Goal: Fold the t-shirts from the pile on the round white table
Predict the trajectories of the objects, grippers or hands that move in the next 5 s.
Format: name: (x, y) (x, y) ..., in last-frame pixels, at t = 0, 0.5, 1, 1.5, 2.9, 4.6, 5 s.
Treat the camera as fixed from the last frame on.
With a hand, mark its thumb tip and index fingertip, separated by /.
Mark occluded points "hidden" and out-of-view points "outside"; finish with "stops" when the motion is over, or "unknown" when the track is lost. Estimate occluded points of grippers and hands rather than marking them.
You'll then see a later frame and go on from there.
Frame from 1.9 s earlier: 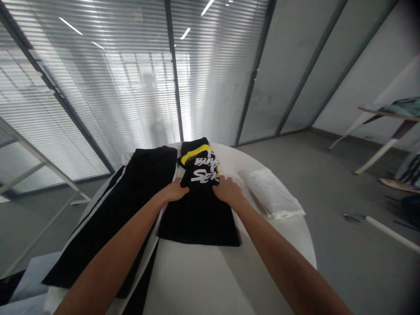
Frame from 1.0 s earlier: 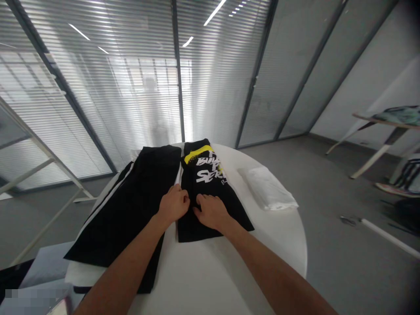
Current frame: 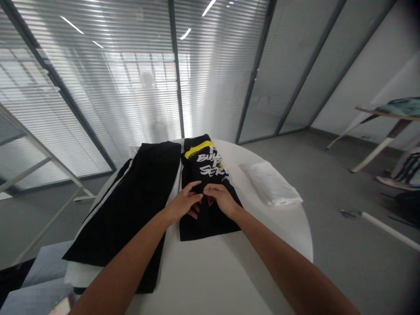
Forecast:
black t-shirt with white and yellow print: (205, 179) (205, 180) (205, 181) (205, 181) (205, 182) (205, 194) (207, 196)
left hand: (204, 195)/(202, 181) (194, 201)/(201, 192) (196, 203)/(198, 194) (189, 193)/(191, 186) (184, 194)/(190, 190) (182, 200)/(189, 203) (189, 195)/(190, 196)
right hand: (205, 193)/(206, 197) (204, 196)/(204, 200) (204, 205)/(208, 206) (221, 192)/(225, 190) (223, 196)/(225, 196) unknown

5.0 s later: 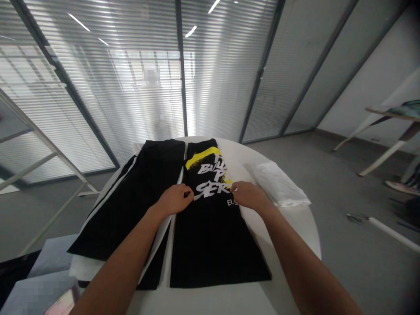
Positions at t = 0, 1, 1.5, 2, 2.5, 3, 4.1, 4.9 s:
black t-shirt with white and yellow print: (211, 194) (211, 207) (212, 212) (212, 219) (214, 232) (214, 233) (215, 250) (215, 251)
left hand: (193, 193)/(194, 194) (191, 194)/(193, 184) (189, 198)/(194, 197) (191, 194)/(191, 183) (194, 190)/(187, 199) (190, 190)/(193, 181) (186, 187)/(193, 179) (187, 185)/(191, 181)
right hand: (235, 191)/(232, 191) (234, 189)/(233, 183) (233, 191)/(232, 193) (235, 189)/(233, 183) (234, 189)/(233, 191) (234, 189)/(231, 186) (227, 184)/(224, 172) (231, 173)/(229, 166)

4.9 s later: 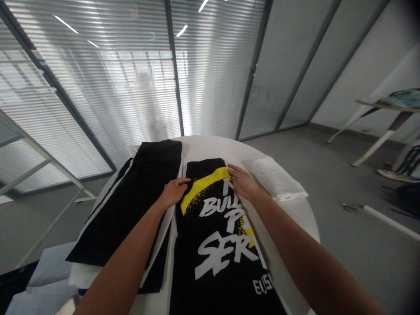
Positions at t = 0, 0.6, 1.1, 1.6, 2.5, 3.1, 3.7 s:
left hand: (186, 186)/(190, 181) (196, 177)/(188, 166) (196, 177)/(196, 173) (194, 176)/(195, 166) (188, 181)/(192, 183) (194, 177)/(197, 172) (190, 184)/(199, 174)
right hand: (229, 170)/(227, 164) (226, 176)/(228, 158) (229, 173)/(236, 153) (232, 173)/(237, 153) (236, 174)/(230, 161) (236, 175)/(230, 173) (232, 178)/(227, 172)

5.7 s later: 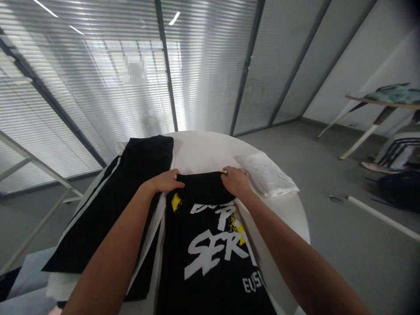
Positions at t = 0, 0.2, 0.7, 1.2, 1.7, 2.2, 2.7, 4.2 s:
black t-shirt with white and yellow print: (208, 249) (209, 249) (209, 249) (209, 249) (208, 249) (208, 247) (208, 242) (204, 238)
left hand: (185, 185)/(181, 180) (183, 184)/(182, 180) (185, 188)/(186, 175) (184, 187)/(186, 177) (184, 181)/(179, 184) (184, 178)/(183, 173) (183, 172)/(180, 167) (174, 169)/(180, 164)
right hand: (225, 175)/(224, 170) (226, 175)/(225, 169) (226, 177)/(224, 168) (227, 178)/(223, 172) (222, 178)/(227, 166) (221, 177)/(219, 174) (225, 167)/(223, 162) (231, 174)/(223, 173)

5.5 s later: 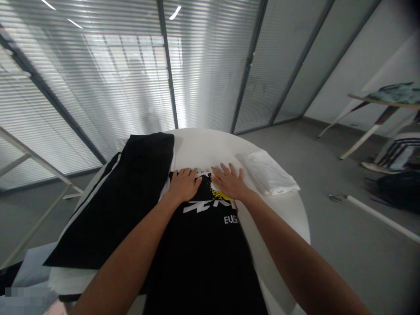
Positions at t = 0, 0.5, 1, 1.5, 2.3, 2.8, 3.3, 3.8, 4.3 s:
black t-shirt with white and yellow print: (203, 236) (203, 235) (204, 236) (202, 234) (203, 234) (200, 215) (201, 198) (201, 202) (201, 204)
left hand: (202, 178)/(199, 170) (199, 176)/(194, 174) (187, 173)/(185, 175) (183, 177)/(185, 175) (178, 177)/(180, 174) (182, 164)/(180, 157) (179, 163)/(177, 156) (169, 164)/(175, 166) (180, 164)/(181, 170)
right hand: (214, 178)/(212, 169) (217, 173)/(217, 170) (219, 171)/(222, 172) (218, 169)/(221, 171) (221, 170)/(224, 173) (226, 159)/(228, 156) (228, 159)/(231, 156) (234, 168)/(229, 168) (228, 167)/(225, 174)

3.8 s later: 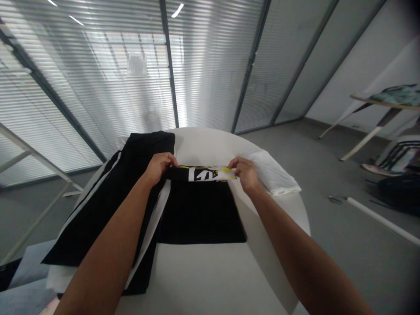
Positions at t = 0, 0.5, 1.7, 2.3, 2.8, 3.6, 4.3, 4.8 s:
black t-shirt with white and yellow print: (201, 201) (202, 204) (204, 204) (202, 205) (201, 204) (202, 196) (201, 186) (203, 191)
left hand: (170, 162)/(176, 165) (181, 163)/(182, 169) (204, 176)/(201, 168) (186, 170)/(184, 172) (182, 174)/(185, 170) (184, 169)/(184, 163) (170, 163)/(177, 165) (195, 174)/(191, 176)
right hand: (236, 168)/(231, 168) (230, 167)/(226, 173) (211, 179)/(210, 171) (221, 171)/(223, 170) (222, 171)/(225, 169) (225, 165)/(227, 162) (233, 173)/(229, 178) (211, 178)/(206, 172)

